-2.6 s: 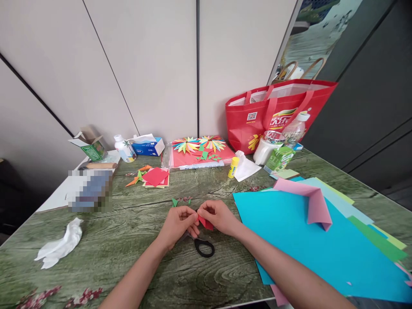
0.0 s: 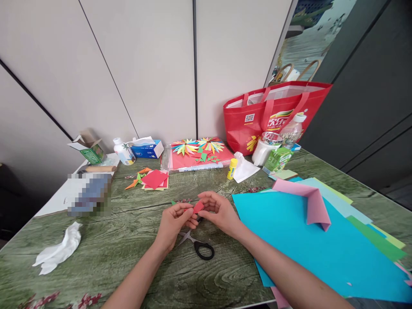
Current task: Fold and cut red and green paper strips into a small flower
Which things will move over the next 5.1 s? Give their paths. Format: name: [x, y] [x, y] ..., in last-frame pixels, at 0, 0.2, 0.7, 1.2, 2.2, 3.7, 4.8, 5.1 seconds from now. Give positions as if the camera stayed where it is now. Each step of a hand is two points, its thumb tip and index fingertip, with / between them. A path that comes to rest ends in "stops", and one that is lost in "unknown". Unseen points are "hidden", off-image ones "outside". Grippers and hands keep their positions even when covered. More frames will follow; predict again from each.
small folded red paper piece: [198, 208] [198, 207] [196, 214] [196, 213] [197, 215] stops
left hand: [195, 210]/[194, 210] [197, 210]/[195, 214] [201, 215]/[198, 219] [200, 214]/[197, 219] [196, 210]/[192, 211] [198, 213]/[197, 214] stops
right hand: [198, 213]/[199, 201] [199, 211]/[201, 202] [200, 212]/[201, 206] [199, 208]/[200, 214] [196, 211]/[200, 217] [198, 212]/[198, 216] stops

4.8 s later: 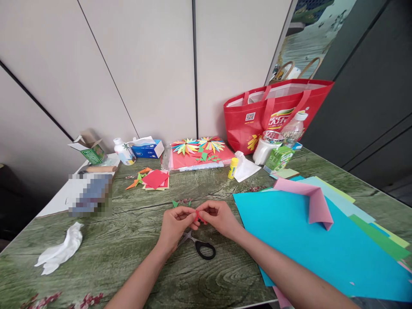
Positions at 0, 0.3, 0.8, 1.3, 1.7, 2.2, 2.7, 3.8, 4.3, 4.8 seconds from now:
small folded red paper piece: [198, 218] [198, 218] [201, 218] [203, 218] [200, 211] [198, 212] [196, 212] [189, 211] [181, 209] [187, 210]
black-handled scissors: [198, 243] [198, 243] [198, 243] [198, 243] [198, 243] [198, 243] [198, 243] [200, 219] [202, 209] [198, 218]
left hand: [199, 214]/[198, 215] [199, 214]/[197, 214] [202, 215]/[199, 215] [202, 215]/[201, 220] [200, 213]/[200, 216] [198, 213]/[196, 218] [195, 209]/[193, 205] [187, 206]/[185, 202] [182, 203]/[180, 201] [185, 204]/[182, 204]
right hand: [199, 214]/[196, 215] [198, 214]/[197, 216] [199, 211]/[203, 219] [198, 210]/[201, 216] [199, 213]/[196, 208] [199, 214]/[200, 210] [200, 214]/[198, 214] [206, 220]/[195, 212] [199, 216]/[194, 198] [194, 227]/[189, 213]

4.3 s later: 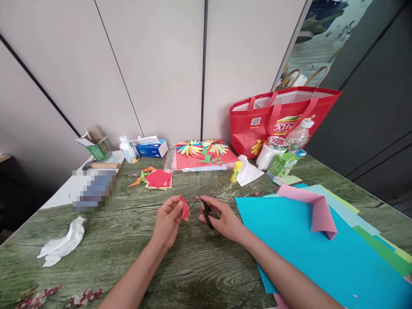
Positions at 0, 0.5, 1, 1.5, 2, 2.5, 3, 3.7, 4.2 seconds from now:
small folded red paper piece: [185, 209] [190, 210] [190, 210] [191, 212] [191, 212] [191, 212] [192, 211] stops
black-handled scissors: [205, 210] [201, 219] [202, 220] [201, 222] [201, 222] [200, 222] [201, 223] [202, 217] [209, 208]
right hand: [201, 217]/[197, 199] [197, 228]/[191, 214] [197, 230]/[190, 222] [197, 233]/[189, 226] [196, 231]/[192, 229] [196, 229]/[193, 231] [196, 232]/[190, 230] [196, 224]/[193, 223] [199, 218]/[201, 203]

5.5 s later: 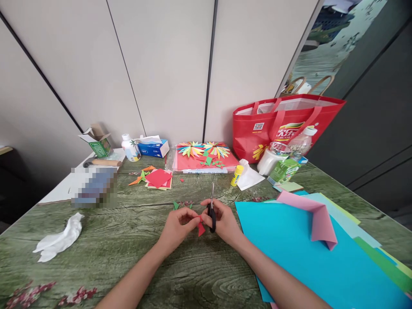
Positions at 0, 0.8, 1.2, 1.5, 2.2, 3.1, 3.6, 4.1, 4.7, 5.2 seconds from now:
small folded red paper piece: [201, 226] [191, 211] [192, 211] [190, 212] [194, 213] [194, 216] [195, 217] [196, 218] [186, 202] [202, 218]
black-handled scissors: [212, 210] [202, 223] [201, 223] [201, 224] [203, 229] [202, 230] [202, 230] [203, 230] [211, 212] [216, 207]
left hand: [203, 220]/[201, 221] [191, 207]/[190, 208] [192, 207]/[191, 211] [191, 208]/[189, 208] [194, 209]/[192, 213] [194, 210]/[190, 213] [193, 210]/[189, 213] [192, 209]/[188, 213] [184, 201]/[183, 203] [167, 205]/[166, 193]
right hand: [200, 218]/[203, 207] [198, 235]/[195, 226] [196, 236]/[194, 225] [195, 238]/[197, 230] [192, 240]/[196, 234] [191, 238]/[194, 237] [191, 238]/[195, 238] [192, 237]/[192, 239] [200, 218]/[202, 210] [206, 209]/[208, 201]

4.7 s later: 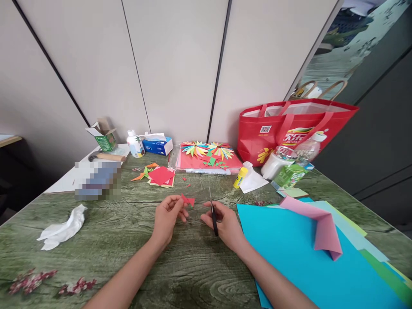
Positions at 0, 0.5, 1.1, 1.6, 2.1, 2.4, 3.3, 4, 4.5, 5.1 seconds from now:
small folded red paper piece: [189, 201] [203, 218] stops
black-handled scissors: [213, 213] [217, 208] [217, 208] [218, 209] [215, 213] [214, 213] [222, 208] [217, 211] [215, 202] [217, 207]
small folded green paper piece: hidden [178, 205] [194, 203] [199, 207] [195, 210] [198, 210] [201, 212] [202, 214] [194, 203] [187, 200]
left hand: [186, 200]/[185, 201] [169, 203]/[169, 190] [185, 205]/[182, 190] [199, 215]/[190, 196] [205, 217]/[203, 222] [203, 215]/[202, 217] [204, 217]/[207, 208] [202, 215]/[202, 214] [191, 203]/[190, 205] [188, 202]/[183, 203]
right hand: [201, 218]/[204, 209] [208, 209]/[210, 201] [205, 212]/[209, 201] [205, 214]/[210, 201] [204, 214]/[207, 204] [203, 217]/[207, 205] [209, 210]/[214, 199] [205, 212]/[211, 202] [220, 211]/[216, 197] [227, 211]/[220, 208]

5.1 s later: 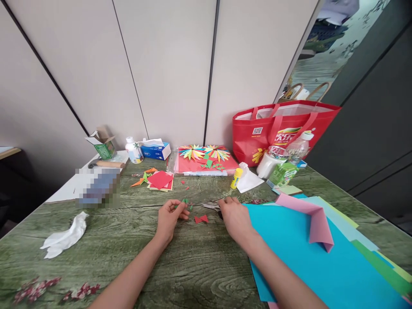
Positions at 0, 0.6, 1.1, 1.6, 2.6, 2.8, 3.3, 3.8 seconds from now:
small folded red paper piece: [202, 220] [192, 221] [192, 218] [189, 206] [173, 201] [175, 200] [180, 205] [182, 207]
small folded green paper piece: [186, 202] [184, 199] [187, 202] [183, 203] [167, 197] [170, 197] [174, 202] [178, 199]
left hand: [186, 204]/[182, 205] [184, 200]/[183, 201] [187, 205]/[187, 200] [188, 206]/[185, 200] [174, 197]/[170, 193] [175, 198]/[172, 194] [180, 202]/[178, 196] [181, 202]/[179, 197]
right hand: [224, 211]/[218, 208] [201, 225]/[192, 223] [194, 216]/[194, 216] [209, 219]/[205, 214] [193, 240]/[187, 226] [228, 292]/[221, 282] [227, 246]/[219, 243] outside

